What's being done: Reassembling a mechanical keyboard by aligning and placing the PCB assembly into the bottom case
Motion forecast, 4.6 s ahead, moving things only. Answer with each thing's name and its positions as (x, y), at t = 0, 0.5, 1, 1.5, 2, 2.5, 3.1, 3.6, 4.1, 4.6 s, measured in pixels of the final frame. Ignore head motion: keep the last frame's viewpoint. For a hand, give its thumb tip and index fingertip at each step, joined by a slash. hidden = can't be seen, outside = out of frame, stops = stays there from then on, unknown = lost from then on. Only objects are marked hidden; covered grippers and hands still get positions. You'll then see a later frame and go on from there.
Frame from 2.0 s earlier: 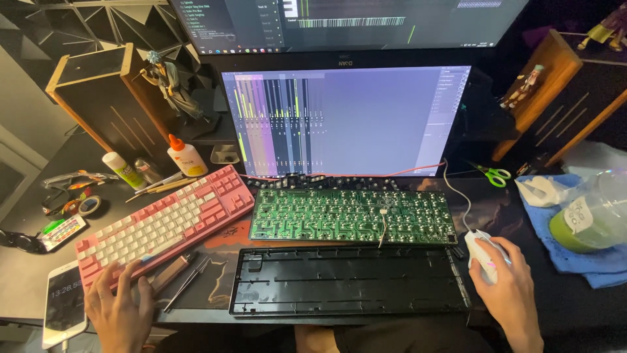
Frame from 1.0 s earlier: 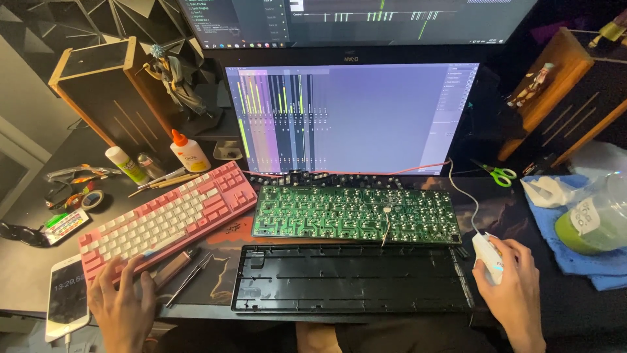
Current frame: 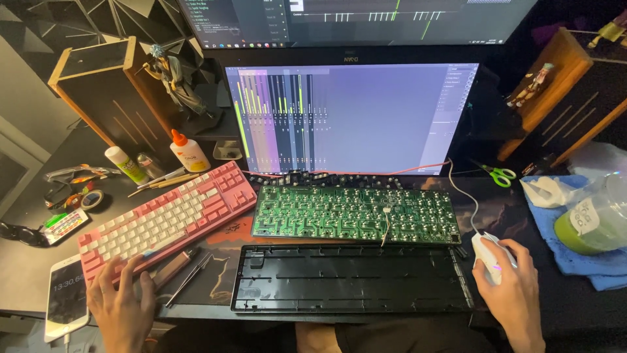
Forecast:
right hand: (480, 268)/(485, 243) (480, 268)/(484, 243) (481, 270)/(484, 243) (481, 270)/(484, 244) (481, 269)/(484, 243) (482, 269)/(486, 244) (481, 270)/(485, 244) (480, 268)/(484, 243) (483, 267)/(490, 242) (483, 268)/(501, 243)

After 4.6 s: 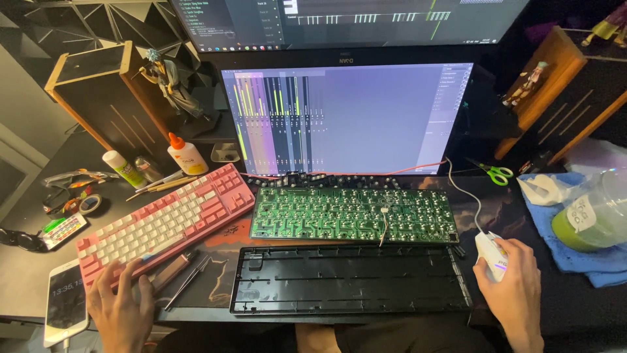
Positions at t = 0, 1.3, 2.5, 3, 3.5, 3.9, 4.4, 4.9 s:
right hand: (482, 266)/(499, 241) (479, 271)/(481, 245) (480, 271)/(481, 245) (480, 271)/(481, 245) (482, 263)/(488, 241) (478, 266)/(496, 243) (477, 266)/(492, 239) (478, 269)/(486, 239)

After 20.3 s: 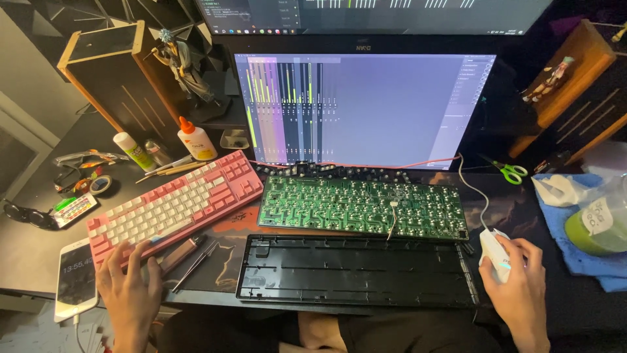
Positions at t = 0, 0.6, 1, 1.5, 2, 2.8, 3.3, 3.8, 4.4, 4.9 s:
white wired computer mouse: (497, 255) (491, 251) (496, 250) (493, 249) (495, 251) (499, 251) (501, 254) (512, 255) stops
right hand: (486, 265)/(499, 238) (482, 265)/(485, 238) (486, 261)/(491, 238) (483, 261)/(488, 237) (486, 263)/(490, 238) (489, 263)/(494, 238) (491, 264)/(496, 241) (499, 265)/(509, 240) (499, 265)/(511, 238) (496, 264)/(506, 239)

